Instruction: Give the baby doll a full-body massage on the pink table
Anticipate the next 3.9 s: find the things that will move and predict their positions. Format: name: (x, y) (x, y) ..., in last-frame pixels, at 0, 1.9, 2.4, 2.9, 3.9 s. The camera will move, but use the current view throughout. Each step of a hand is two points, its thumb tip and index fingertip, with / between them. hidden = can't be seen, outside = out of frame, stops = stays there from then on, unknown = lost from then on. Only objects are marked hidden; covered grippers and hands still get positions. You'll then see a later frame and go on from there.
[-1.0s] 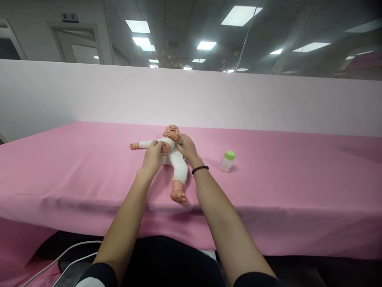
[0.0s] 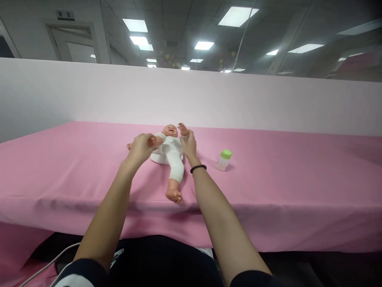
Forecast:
left hand: (156, 148)/(156, 142) (140, 163)/(134, 155) (164, 139)/(160, 134) (133, 163)/(127, 157) (151, 148)/(144, 144)

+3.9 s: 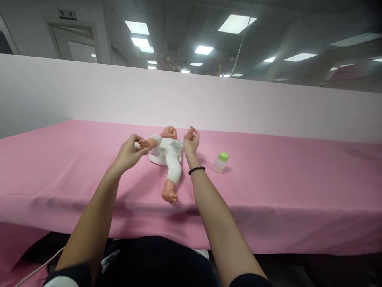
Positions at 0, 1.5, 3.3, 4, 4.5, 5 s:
right hand: (187, 136)/(192, 128) (167, 198)/(173, 184) (195, 193)/(187, 187) (193, 189)/(186, 182) (172, 155)/(164, 150) (188, 185)/(178, 178)

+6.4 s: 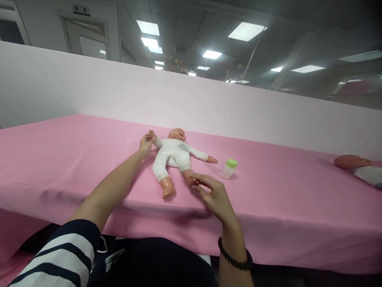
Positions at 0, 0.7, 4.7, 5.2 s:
right hand: (195, 186)/(188, 177) (186, 172)/(180, 164) (176, 124)/(194, 126) (169, 135)/(179, 137)

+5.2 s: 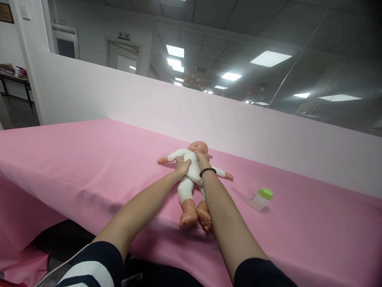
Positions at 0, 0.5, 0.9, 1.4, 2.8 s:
right hand: (194, 150)/(203, 153) (192, 151)/(201, 151) (204, 161)/(202, 160) (199, 161)/(197, 160) (201, 166)/(200, 166)

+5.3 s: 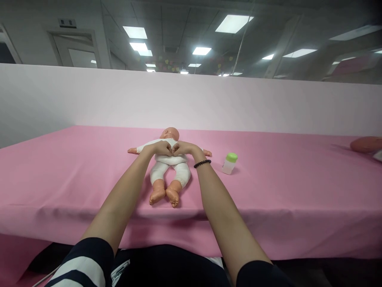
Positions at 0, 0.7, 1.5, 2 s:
left hand: (171, 156)/(169, 154) (173, 149)/(170, 152) (169, 146)/(169, 146) (168, 144)/(168, 141)
right hand: (176, 156)/(174, 156) (176, 150)/(173, 151) (173, 148)/(171, 149) (174, 146)/(172, 147)

